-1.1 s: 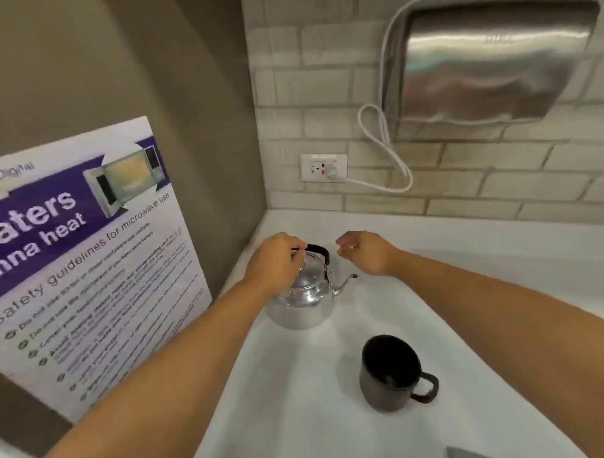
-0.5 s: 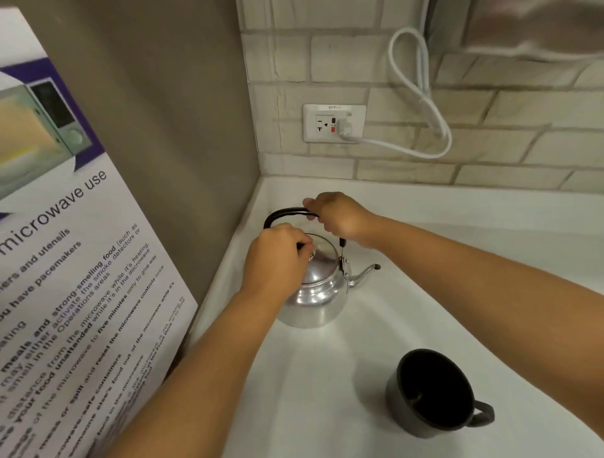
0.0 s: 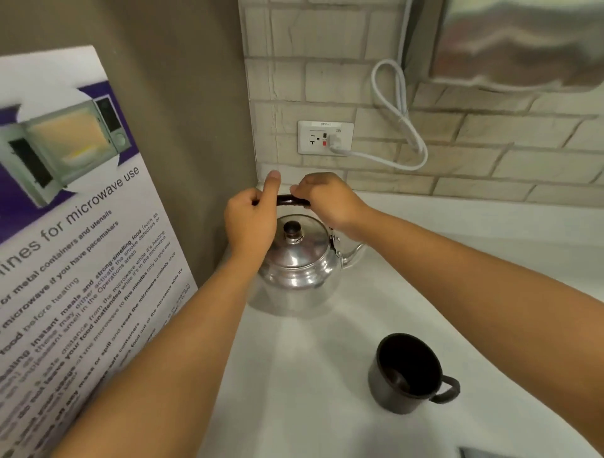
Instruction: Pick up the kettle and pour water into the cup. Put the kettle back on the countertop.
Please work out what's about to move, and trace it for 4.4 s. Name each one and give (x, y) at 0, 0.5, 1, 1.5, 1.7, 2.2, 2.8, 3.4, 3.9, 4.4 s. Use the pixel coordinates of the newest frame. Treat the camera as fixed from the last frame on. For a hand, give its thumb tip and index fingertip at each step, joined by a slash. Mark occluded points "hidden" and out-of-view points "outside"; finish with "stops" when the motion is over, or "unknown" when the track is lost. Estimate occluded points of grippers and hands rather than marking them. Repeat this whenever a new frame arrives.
silver kettle with black handle: (298, 263) (296, 324) (319, 380) (333, 364) (335, 359) (332, 353) (338, 357) (338, 364) (324, 363) (324, 313)
left hand: (273, 176)/(266, 216) (267, 211)/(255, 246) (311, 254)/(293, 287) (348, 231)/(333, 260) (358, 227)/(344, 252) (363, 220)/(349, 244) (379, 215)/(363, 236) (347, 233)/(332, 264) (299, 230)/(286, 257) (299, 212)/(287, 234)
right hand: (292, 187)/(301, 203) (432, 273)/(419, 284) (450, 361)/(449, 402) (450, 359)/(449, 402) (452, 359)/(451, 402) (453, 359)/(452, 401) (451, 361)/(456, 405) (452, 360)/(457, 408) (449, 358)/(448, 392) (407, 256)/(414, 271)

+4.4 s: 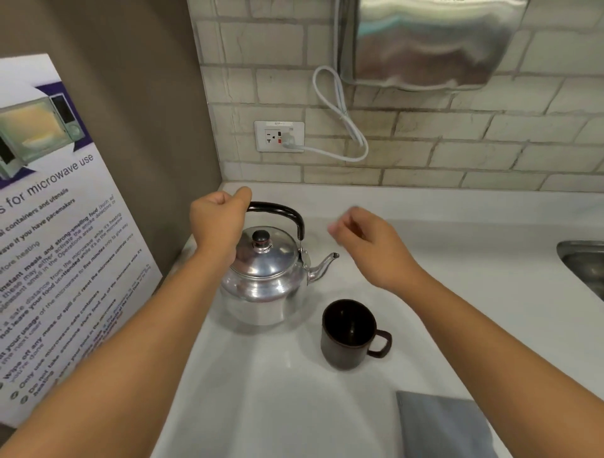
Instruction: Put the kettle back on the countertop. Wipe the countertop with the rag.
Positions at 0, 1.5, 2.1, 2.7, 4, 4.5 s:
silver kettle with black handle: (264, 275) (260, 257) stops
gray rag: (444, 429) (444, 429) (444, 429) (399, 325) (288, 354) (253, 420)
left hand: (245, 195)/(232, 213) (242, 211)/(245, 213) (285, 326)/(283, 310) (297, 380)/(280, 342) (298, 365)/(299, 327) (269, 441)/(270, 382)
right hand: (331, 224)/(339, 238) (280, 213)/(275, 212) (424, 355)/(405, 341) (383, 330)/(380, 302) (366, 456)/(373, 402) (366, 453)/(374, 403)

